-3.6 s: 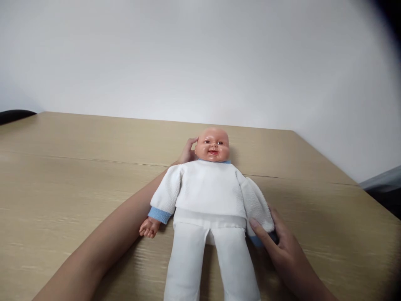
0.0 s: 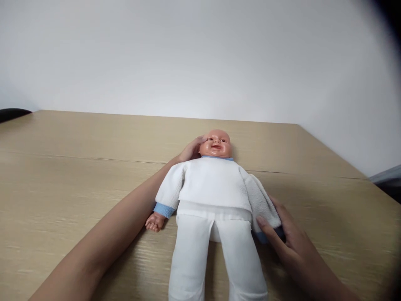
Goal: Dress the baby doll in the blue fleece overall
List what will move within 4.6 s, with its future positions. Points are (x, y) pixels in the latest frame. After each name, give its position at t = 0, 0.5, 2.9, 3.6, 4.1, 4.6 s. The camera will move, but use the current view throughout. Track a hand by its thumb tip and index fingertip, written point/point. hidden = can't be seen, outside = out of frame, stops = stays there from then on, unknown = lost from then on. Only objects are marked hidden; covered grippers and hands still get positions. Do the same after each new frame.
baby doll in white outfit: (214, 203) (218, 216) (225, 232) stops
left hand: (209, 138)/(217, 140) (197, 139)/(199, 135) unknown

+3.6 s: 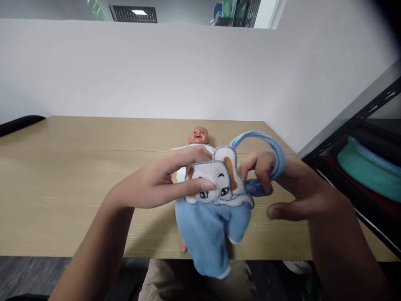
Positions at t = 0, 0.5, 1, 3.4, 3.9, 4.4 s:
blue fleece overall: (212, 209) (201, 176) (195, 156) (208, 163) (204, 166) (208, 191)
left hand: (212, 189)/(214, 183) (222, 151)/(217, 148) (197, 134)/(197, 133) (185, 174)/(186, 176) (174, 184)/(185, 181) (185, 215)/(179, 199)
right hand: (259, 204)/(265, 190) (230, 178)/(219, 164) unknown

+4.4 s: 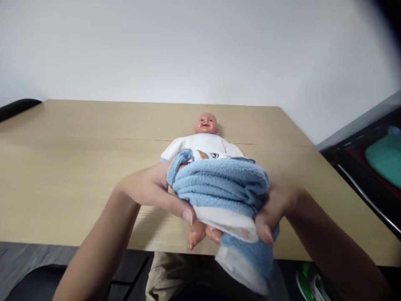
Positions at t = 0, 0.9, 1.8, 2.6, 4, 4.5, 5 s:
blue fleece overall: (224, 202) (207, 213) (204, 221) (205, 226) (212, 196) (212, 199) (215, 198)
left hand: (197, 236)/(187, 208) (195, 203)/(195, 197) (187, 215)/(187, 202) (189, 222)/(191, 214) (191, 187)/(189, 166) (216, 191)/(215, 177) (217, 190)/(220, 188)
right hand: (279, 268)/(226, 239) (210, 205)/(210, 201) (202, 209)/(208, 209) (208, 219)/(205, 206) (228, 191)/(223, 177) (230, 192)/(230, 182) unknown

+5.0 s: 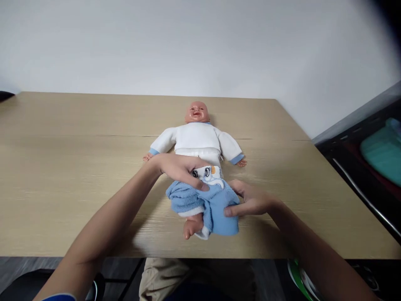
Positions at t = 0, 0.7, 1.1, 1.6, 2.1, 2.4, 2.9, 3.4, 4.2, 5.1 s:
blue fleece overall: (206, 201) (206, 202) (209, 199) (212, 205) (211, 200) (212, 196) (210, 188) (210, 192) (218, 212) (214, 204)
left hand: (208, 193)/(212, 190) (206, 212)/(212, 205) (204, 212)/(212, 205) (213, 204)/(216, 201) (201, 215)/(215, 202) (206, 205)/(214, 201) (206, 205)/(217, 196) (214, 197)/(219, 194) (212, 208)/(211, 195) (205, 206)/(215, 188)

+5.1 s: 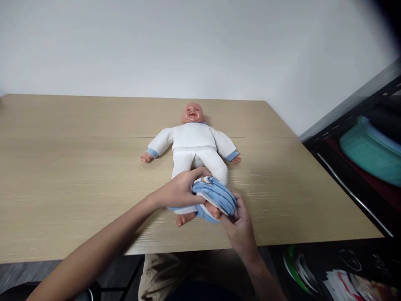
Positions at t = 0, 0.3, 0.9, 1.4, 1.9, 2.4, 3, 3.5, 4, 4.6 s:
blue fleece overall: (212, 197) (207, 193) (200, 193) (196, 186) (195, 186) (196, 179) (196, 178) (197, 177) (197, 176) (196, 173)
left hand: (204, 199)/(213, 183) (202, 204)/(207, 189) (188, 194)/(186, 181) (181, 178)/(178, 173) (173, 165)/(172, 167) (180, 154)/(177, 153) (177, 148)/(176, 146) (173, 150)/(175, 153) (177, 147)/(176, 148) (173, 149)/(171, 156)
right hand: (216, 208)/(222, 195) (219, 200)/(226, 185) (225, 201)/(222, 187) (217, 166)/(216, 168) (214, 167)/(215, 168) (212, 155)/(215, 161) (213, 151)/(216, 157) (217, 148)/(211, 147) (217, 150)/(220, 155) (218, 150)/(213, 151)

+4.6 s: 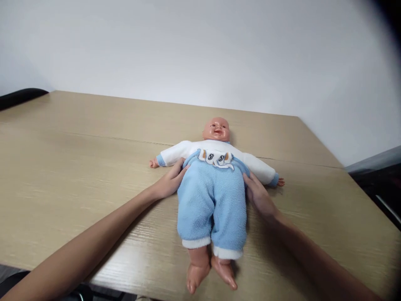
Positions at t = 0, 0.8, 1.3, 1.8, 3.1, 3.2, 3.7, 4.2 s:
baby doll in white outfit: (214, 175) (213, 179) (212, 181) (212, 178) (209, 176) (209, 176) (208, 176) (202, 177)
blue fleece overall: (213, 197) (212, 201) (210, 202) (207, 203) stops
left hand: (191, 165)/(187, 171) (190, 159)/(190, 164) (189, 163)/(189, 167) (188, 157)/(187, 163) (184, 159)/(184, 161) (184, 159)/(184, 161) (180, 167)/(181, 162) (177, 152)/(177, 155)
right hand: (242, 172)/(234, 172) (245, 166)/(234, 165) (241, 170)/(237, 178) (240, 172)/(240, 180) (178, 153)/(172, 157) (178, 154)/(175, 158) (194, 144)/(181, 143) (186, 149)/(190, 154)

